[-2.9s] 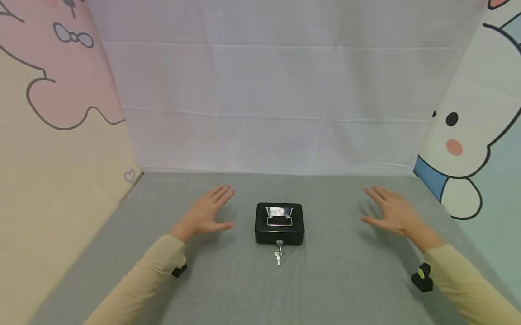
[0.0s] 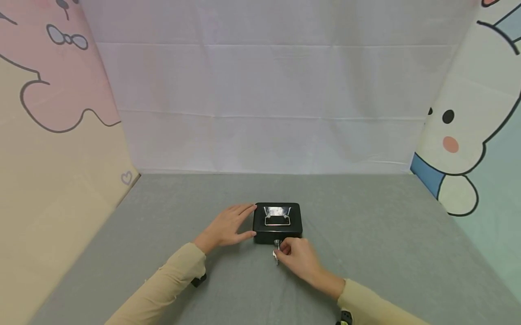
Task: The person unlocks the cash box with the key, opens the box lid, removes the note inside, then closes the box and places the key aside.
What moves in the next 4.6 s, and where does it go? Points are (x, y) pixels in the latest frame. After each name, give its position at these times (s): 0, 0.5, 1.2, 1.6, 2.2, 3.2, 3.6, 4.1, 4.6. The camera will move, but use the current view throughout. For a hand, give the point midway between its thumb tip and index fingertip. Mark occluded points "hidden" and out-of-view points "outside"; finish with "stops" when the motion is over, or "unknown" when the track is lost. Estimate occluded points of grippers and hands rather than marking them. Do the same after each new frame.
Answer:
right hand: (276, 252) (275, 252) (276, 253) (277, 253) (274, 253) (275, 253) (274, 253) (287, 252) (309, 235)

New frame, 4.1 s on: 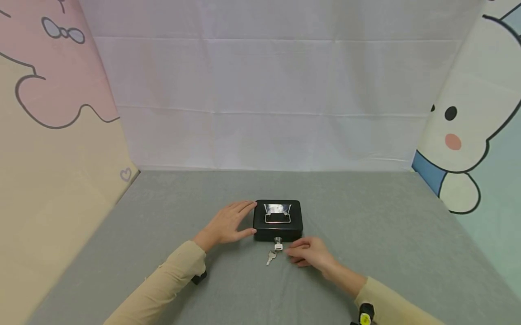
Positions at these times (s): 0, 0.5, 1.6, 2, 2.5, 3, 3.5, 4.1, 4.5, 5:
right hand: (287, 250) (310, 233) (297, 223) (297, 223) (297, 220) (297, 216) (298, 208) (297, 198) (300, 196) (300, 191)

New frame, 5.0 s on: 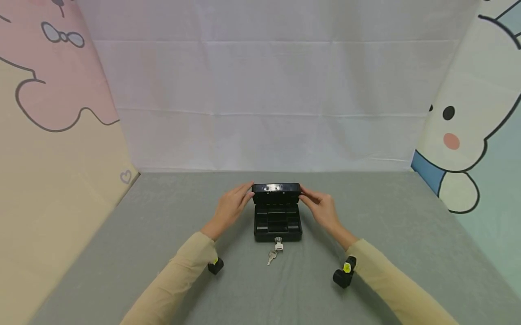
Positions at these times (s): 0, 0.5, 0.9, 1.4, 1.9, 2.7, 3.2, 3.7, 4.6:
left hand: (252, 188) (251, 188) (252, 186) (252, 186) (252, 186) (250, 214) (256, 225) (257, 225) unknown
right hand: (299, 191) (298, 190) (298, 191) (297, 193) (298, 192) (295, 209) (284, 220) stops

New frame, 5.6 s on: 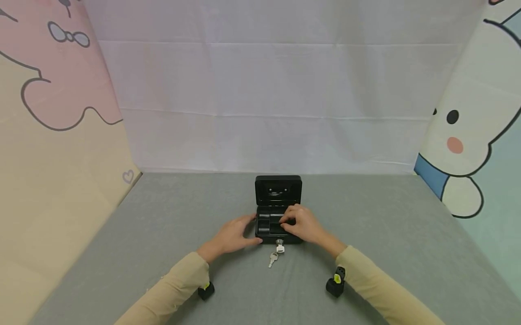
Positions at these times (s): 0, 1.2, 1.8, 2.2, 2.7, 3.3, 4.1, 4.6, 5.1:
black coin tray: (278, 221) (281, 215) (308, 209) (329, 207) (345, 209) stops
right hand: (279, 225) (283, 218) (310, 212) (332, 211) (347, 212) (349, 214) (348, 215) (348, 215) (341, 206)

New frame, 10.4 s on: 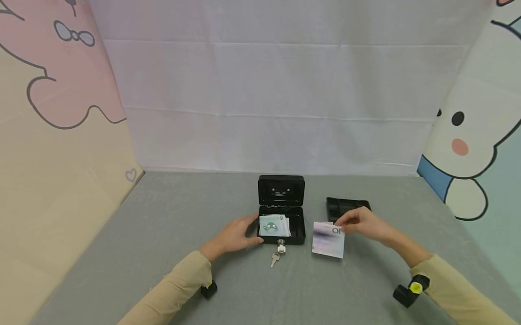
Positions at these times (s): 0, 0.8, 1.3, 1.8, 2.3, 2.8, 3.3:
right hand: (337, 228) (328, 226) (326, 229) (326, 228) (323, 216) (304, 213) (283, 215)

